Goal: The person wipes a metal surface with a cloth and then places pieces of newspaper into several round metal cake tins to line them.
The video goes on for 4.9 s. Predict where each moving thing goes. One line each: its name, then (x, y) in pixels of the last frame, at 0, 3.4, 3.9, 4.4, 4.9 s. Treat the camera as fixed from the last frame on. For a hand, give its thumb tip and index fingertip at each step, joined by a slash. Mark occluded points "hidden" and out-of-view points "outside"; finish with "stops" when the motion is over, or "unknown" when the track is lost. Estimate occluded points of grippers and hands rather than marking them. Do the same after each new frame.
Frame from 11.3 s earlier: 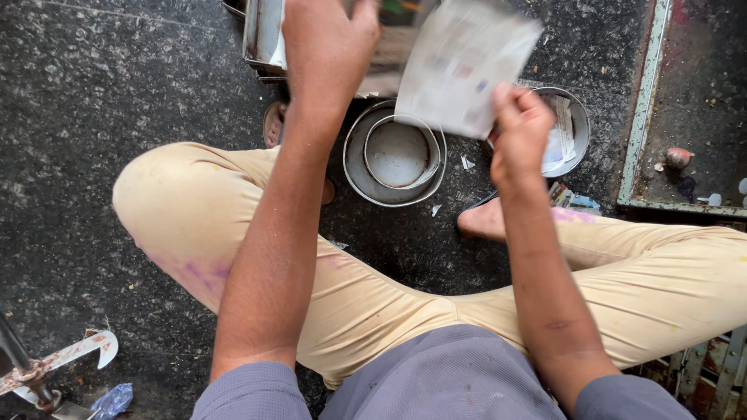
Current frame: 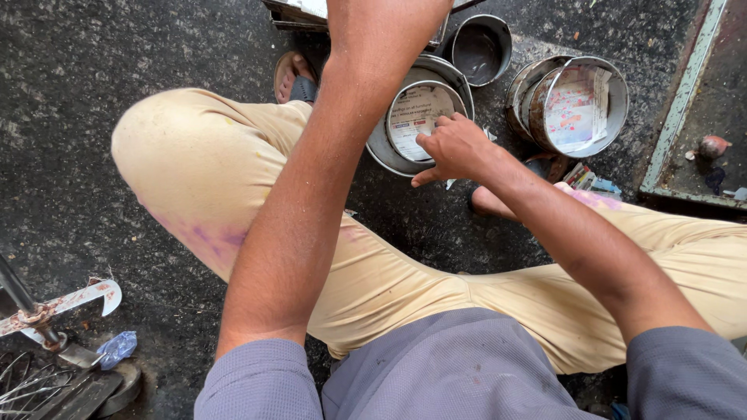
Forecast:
folded newspaper bundle with dark advert: hidden hidden hidden (465, 6) outside
small newspaper piece: (420, 119) (417, 128) (418, 131) (433, 114) (630, 92)
small round silver cake tin: (425, 120) (425, 120) (424, 129) (444, 108) (629, 89)
right hand: (415, 190)/(431, 150) (389, 133)/(407, 112) (439, 111)/(451, 96) (466, 98)/(472, 98) (598, 127)/(594, 125)

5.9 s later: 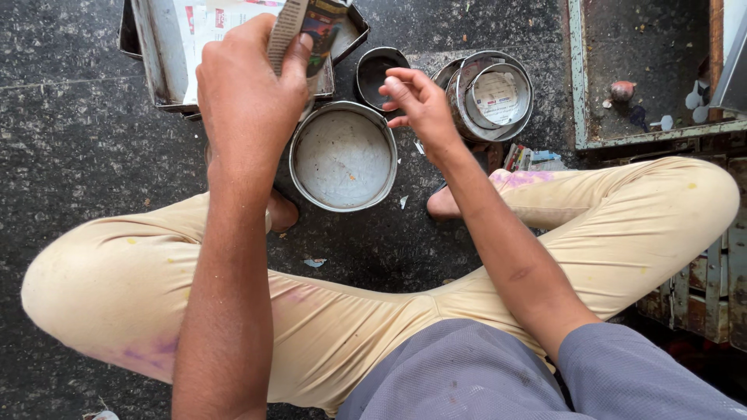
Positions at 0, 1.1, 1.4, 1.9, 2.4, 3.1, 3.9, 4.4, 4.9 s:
folded newspaper bundle with dark advert: (313, 35) (337, 89) (336, 78) (62, 18) (156, 29) (171, 13) (200, 29) (201, 38) (205, 26)
white newspaper piece with red logo: (233, 29) (233, 29) (233, 29) (233, 29) (244, 59) (249, 59) (325, 139) (321, 146) (319, 152)
left hand: (303, 38)/(291, 37) (317, 58)/(295, 68) (306, 44)/(292, 49) outside outside/(56, 13) outside outside/(157, 21) outside/(149, 3) (181, 9)/(164, 19)
right hand: (392, 83)/(388, 74) (373, 100)/(371, 82) (376, 77)/(371, 62) (369, 41)/(370, 23) (302, 94)/(302, 87) (328, 67)/(333, 62) (318, 180)/(320, 170) (317, 186)/(325, 177) (331, 192)/(317, 141)

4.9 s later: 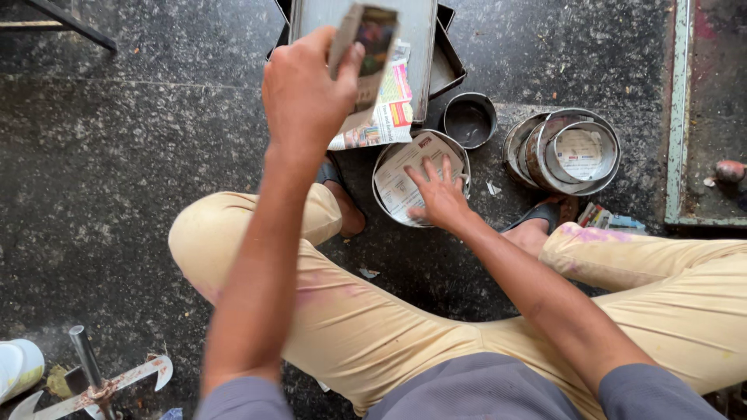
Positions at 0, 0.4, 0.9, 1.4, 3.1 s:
folded newspaper bundle with dark advert: (366, 61) (355, 123) (367, 136) stops
white newspaper piece with red logo: (418, 175) (424, 180) (413, 190) (411, 178) (398, 192)
left hand: (355, 47)/(339, 53) (350, 112)/(347, 94) (363, 120)/(361, 101) (365, 109)/(364, 89) (372, 112)/(364, 93)
right hand: (411, 218)/(408, 170) (416, 219)/(413, 166) (417, 219)/(419, 154) (418, 195)/(412, 172) (405, 231)/(408, 157)

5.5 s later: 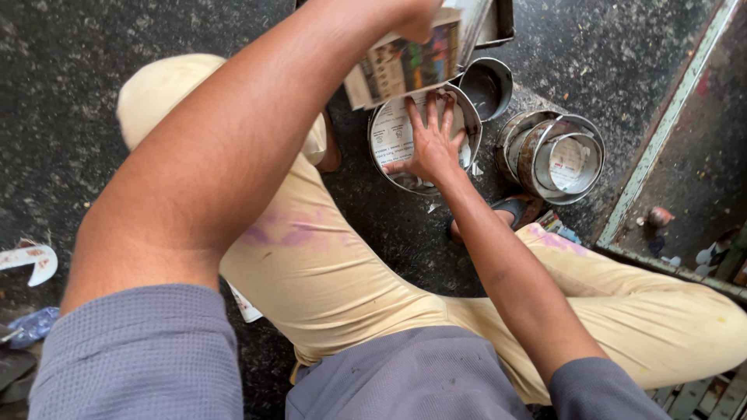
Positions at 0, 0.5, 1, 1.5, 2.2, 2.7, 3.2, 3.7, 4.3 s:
folded newspaper bundle with dark advert: hidden (362, 93) (372, 97) (379, 96) (383, 93) (384, 102) (381, 161) stops
white newspaper piece with red logo: (413, 140) (444, 126) (432, 137) (427, 144) (430, 136) (425, 140) (430, 140) (439, 133) (446, 138)
right hand: (386, 177)/(408, 100) (413, 98)/(444, 84) (387, 154)/(429, 100) (417, 174)/(429, 178) (411, 157)/(453, 118) (407, 161)/(449, 113) (416, 161)/(450, 108) (422, 184)/(460, 185) (398, 201)/(422, 195)

